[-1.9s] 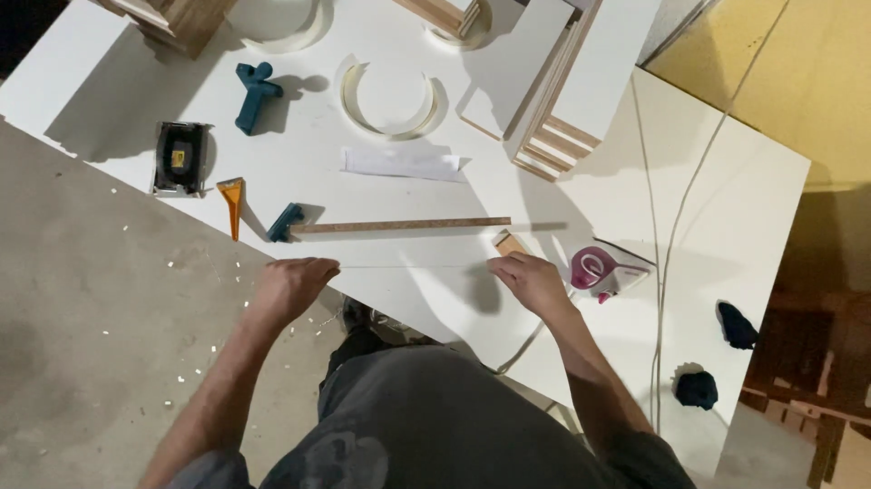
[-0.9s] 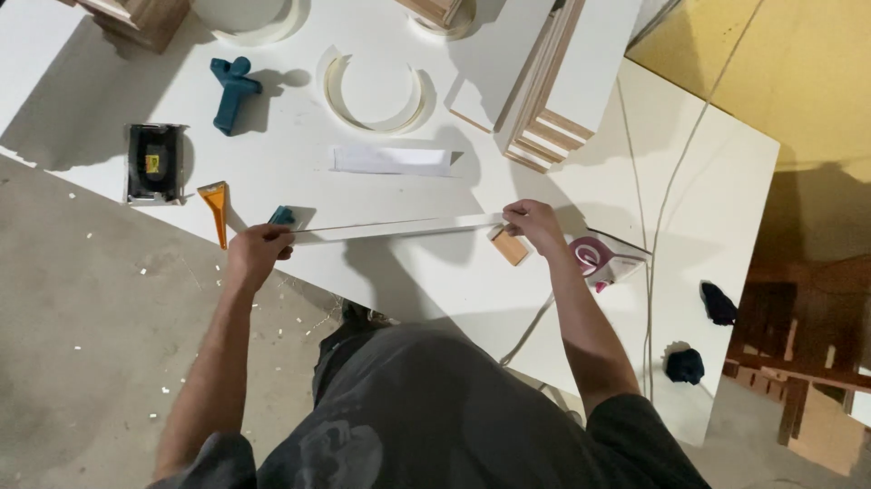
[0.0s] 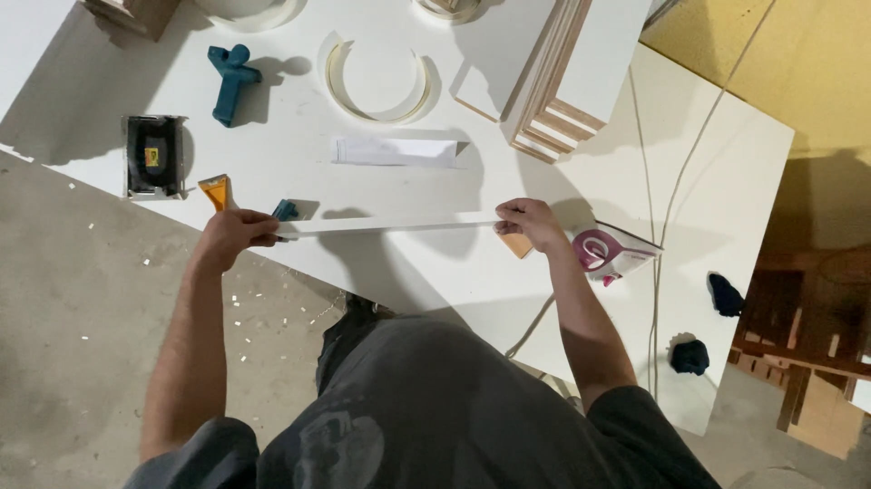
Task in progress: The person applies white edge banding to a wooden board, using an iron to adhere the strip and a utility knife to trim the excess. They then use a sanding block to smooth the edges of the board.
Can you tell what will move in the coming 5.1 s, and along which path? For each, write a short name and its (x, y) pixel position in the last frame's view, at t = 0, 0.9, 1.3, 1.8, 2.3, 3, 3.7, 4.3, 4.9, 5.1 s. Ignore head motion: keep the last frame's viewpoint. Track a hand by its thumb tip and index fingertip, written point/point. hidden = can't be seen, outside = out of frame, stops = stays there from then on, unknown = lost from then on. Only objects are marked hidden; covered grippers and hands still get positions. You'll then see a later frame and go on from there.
white edge banding strip: (386, 223) (395, 223) (393, 221) (345, 227) (373, 225) (387, 223) (381, 223) stops
folded white paper: (395, 151) (408, 154) (440, 184) (441, 221) (456, 220) (436, 223) (436, 223) (472, 222) stops
purple and white iron: (610, 251) (610, 251) (610, 251) (610, 251) (610, 251) (610, 251) (610, 251) (610, 251) (585, 228) (538, 223)
left hand: (280, 225)/(271, 219) (386, 170)/(386, 162) (416, 181)/(417, 188) (420, 224)/(427, 204) (434, 225)/(439, 222) (390, 226)/(398, 223) (391, 233)/(394, 224) (455, 221)/(448, 227) stops
right hand: (499, 213)/(499, 210) (499, 214)/(499, 210) (500, 212)/(500, 209) (495, 213)/(495, 208) (505, 210)/(504, 207) (493, 222)/(494, 221) (492, 224)/(493, 220) (537, 261)/(541, 266) (580, 238)/(597, 242) (538, 219)/(562, 227)

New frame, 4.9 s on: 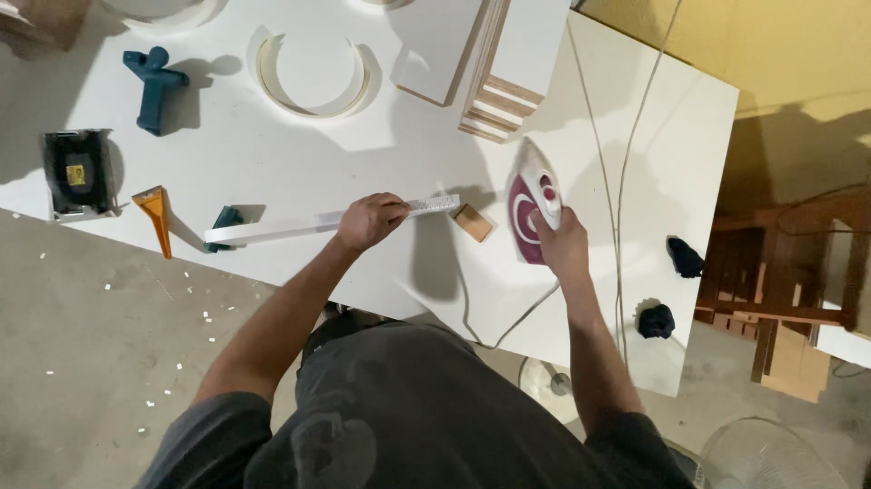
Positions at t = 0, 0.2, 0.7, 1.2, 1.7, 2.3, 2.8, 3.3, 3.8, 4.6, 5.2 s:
white edge banding strip: (329, 223) (329, 222) (326, 220) (339, 218) (307, 225) (317, 223) (324, 221) (315, 222) (307, 224) (287, 227) hidden
folded white paper: (411, 208) (406, 209) (394, 205) (332, 212) (279, 223) (279, 223) (279, 223) (279, 223) (279, 223) (226, 241) (39, 282)
purple and white iron: (533, 204) (483, 203) (463, 203) (425, 205) (355, 215) (398, 211) (466, 206) (407, 212) (358, 218) (337, 221) (235, 234)
left hand: (405, 211)/(402, 216) (404, 214)/(404, 214) (403, 216)/(405, 215) (332, 226)/(335, 221) (285, 232)/(288, 229) (285, 232)/(291, 227) (284, 233)/(290, 226) (285, 232)/(289, 228) (263, 236)/(265, 230) (333, 234)/(330, 235) (234, 247)/(231, 248)
right hand: (529, 214)/(548, 217) (482, 199)/(509, 205) (453, 197)/(482, 195) (416, 203)/(444, 195) (341, 214)/(374, 199) (386, 208)/(414, 194) (455, 200)/(482, 190) (397, 208)/(423, 194) (351, 216)/(377, 200) (326, 218)/(355, 202) (216, 232)/(255, 212)

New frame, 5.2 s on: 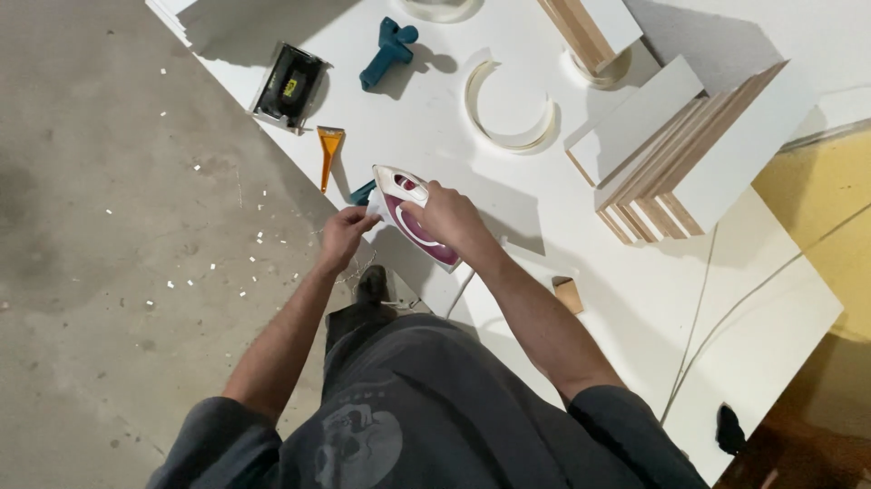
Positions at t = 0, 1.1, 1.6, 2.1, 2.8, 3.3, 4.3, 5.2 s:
folded white paper: (377, 212) (364, 210) (366, 208) (395, 212) (364, 213) (398, 214) (383, 211) (447, 235)
purple and white iron: (415, 215) (405, 211) (405, 212) (445, 225) (392, 206) (450, 226) (424, 217) (494, 245)
left hand: (381, 215)/(374, 214) (357, 211)/(363, 207) (354, 221)/(364, 207) (354, 221)/(365, 207) (354, 222)/(364, 208) (354, 223)/(363, 209) (354, 223)/(362, 208) (432, 235)/(426, 240)
right hand: (401, 204)/(430, 202) (390, 203)/(420, 199) (391, 204)/(422, 199) (433, 217)/(460, 214) (375, 199)/(406, 193) (436, 219)/(465, 216) (410, 211)/(438, 204) (485, 239)/(511, 236)

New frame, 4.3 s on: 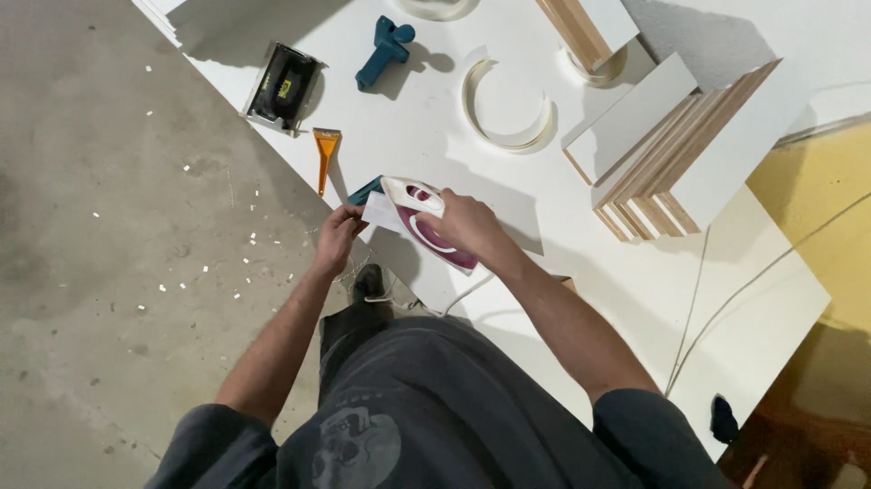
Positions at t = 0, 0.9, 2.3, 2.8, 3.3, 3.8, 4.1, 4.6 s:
white edge banding strip: hidden (410, 210) (410, 210) (410, 210) (475, 237) (461, 234) (430, 222) (440, 226)
white laminated wooden board: hidden (408, 214) (408, 214) (408, 214) (474, 239) (461, 237) (430, 225) (439, 229)
folded white paper: (386, 215) (446, 235) (551, 182) (546, 197) stops
purple and white iron: (429, 221) (499, 248) (678, 343) (673, 330) stops
small wooden block: (566, 284) (566, 284) (566, 284) (566, 284) (596, 280) (535, 254) (456, 225) (374, 204)
left hand: (355, 225)/(364, 211) (435, 237)/(429, 242) (522, 165)/(512, 163) (442, 202)/(417, 161) (387, 223)/(378, 192) (383, 216)/(379, 198) (385, 215)/(380, 200) (384, 215)/(382, 206)
right hand: (416, 216)/(443, 208) (491, 243)/(516, 239) (657, 352)/(676, 367) (601, 337)/(610, 346) (597, 292)/(608, 279) (530, 267)/(537, 242) (453, 240)/(460, 220) (370, 212)/(377, 185)

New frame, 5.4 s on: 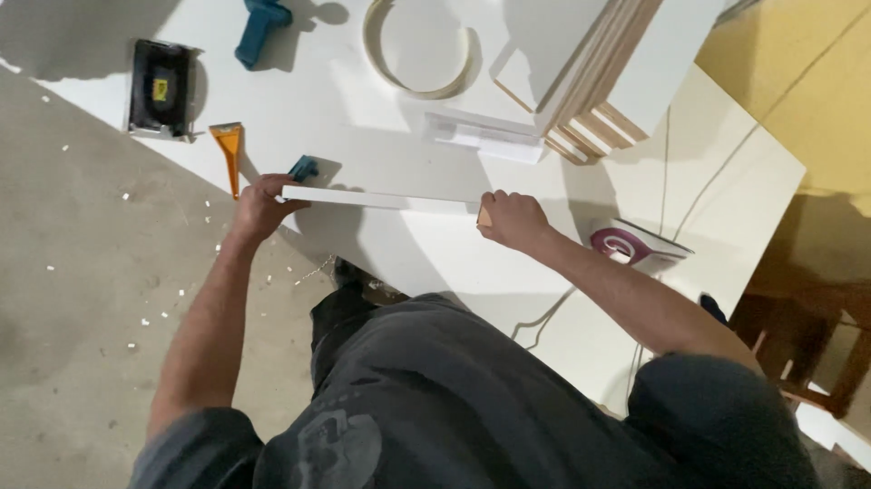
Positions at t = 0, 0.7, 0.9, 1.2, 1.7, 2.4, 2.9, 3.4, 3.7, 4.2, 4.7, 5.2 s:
white edge banding strip: (395, 202) (402, 203) (398, 202) (322, 195) (358, 199) (409, 202) (406, 196) (413, 211) (417, 214) (422, 217) (374, 195) (391, 202)
white laminated wooden board: (395, 205) (406, 207) (400, 205) (318, 198) (353, 201) (412, 206) (410, 199) (414, 214) (417, 214) (422, 219) (375, 199) (392, 206)
small wooden block: (485, 215) (520, 212) (455, 209) (336, 204) (372, 199) (531, 193) stops
small teal edge trimmer: (302, 170) (302, 170) (302, 170) (302, 170) (302, 170) (302, 170) (302, 170) (296, 100) stops
teal cross-shaped end cutter: (261, 24) (261, 24) (261, 24) (261, 24) (261, 24) (261, 24) (261, 24) (261, 24) (258, 8) (451, 110) (525, 221) (512, 240)
left hand: (308, 202)/(299, 185) (304, 204)/(296, 187) (309, 204)/(301, 188) (312, 202)/(304, 188) (313, 206)/(299, 198) (308, 201)/(300, 183) (300, 193)/(292, 186) (289, 114)/(281, 94) (264, 39)/(229, 18) (435, 131)/(432, 112) (515, 234)/(508, 215) (501, 249)/(501, 228)
right hand: (483, 228)/(491, 202) (514, 226)/(515, 200) (452, 223)/(455, 197) (338, 210)/(341, 186) (371, 215)/(373, 187) (530, 203)/(542, 189) (496, 229)/(504, 223) (495, 251)/(507, 243) (491, 250)/(504, 240) (488, 245)/(501, 243) (486, 244)/(497, 248) (491, 245)/(500, 254)

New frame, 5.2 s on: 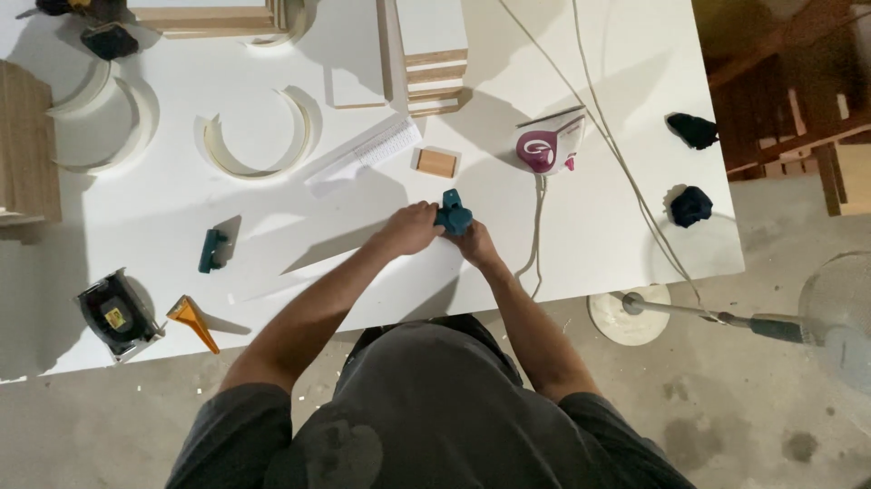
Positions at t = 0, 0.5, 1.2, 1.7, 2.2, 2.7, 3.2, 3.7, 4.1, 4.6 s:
white edge banding strip: (333, 262) (354, 256) (339, 259) (339, 259) (339, 259) (339, 259) (332, 262) (348, 253) (343, 254) (341, 258)
white laminated wooden board: (333, 266) (354, 264) (340, 264) (340, 264) (340, 264) (340, 264) (332, 265) (348, 256) (343, 257) (342, 262)
teal cross-shaped end cutter: (450, 215) (454, 216) (468, 201) (376, 284) (178, 440) (239, 337) (223, 317) (223, 293) (225, 292) (202, 425)
left hand: (444, 230)/(434, 212) (436, 227)/(434, 211) (426, 237)/(413, 192) (371, 287)/(361, 283) (207, 408)/(222, 405) (227, 349)/(229, 335) (221, 320)/(226, 317) (206, 291)/(223, 296) (219, 279)/(233, 289) (204, 429)/(202, 425)
right hand: (439, 231)/(454, 231) (473, 197)/(457, 215) (485, 190)/(474, 209) (414, 277)/(391, 263) (268, 406)/(256, 380) (277, 338)/(283, 321) (259, 323)/(246, 278) (268, 297)/(261, 275) (262, 302)/(254, 275) (239, 285)/(247, 277)

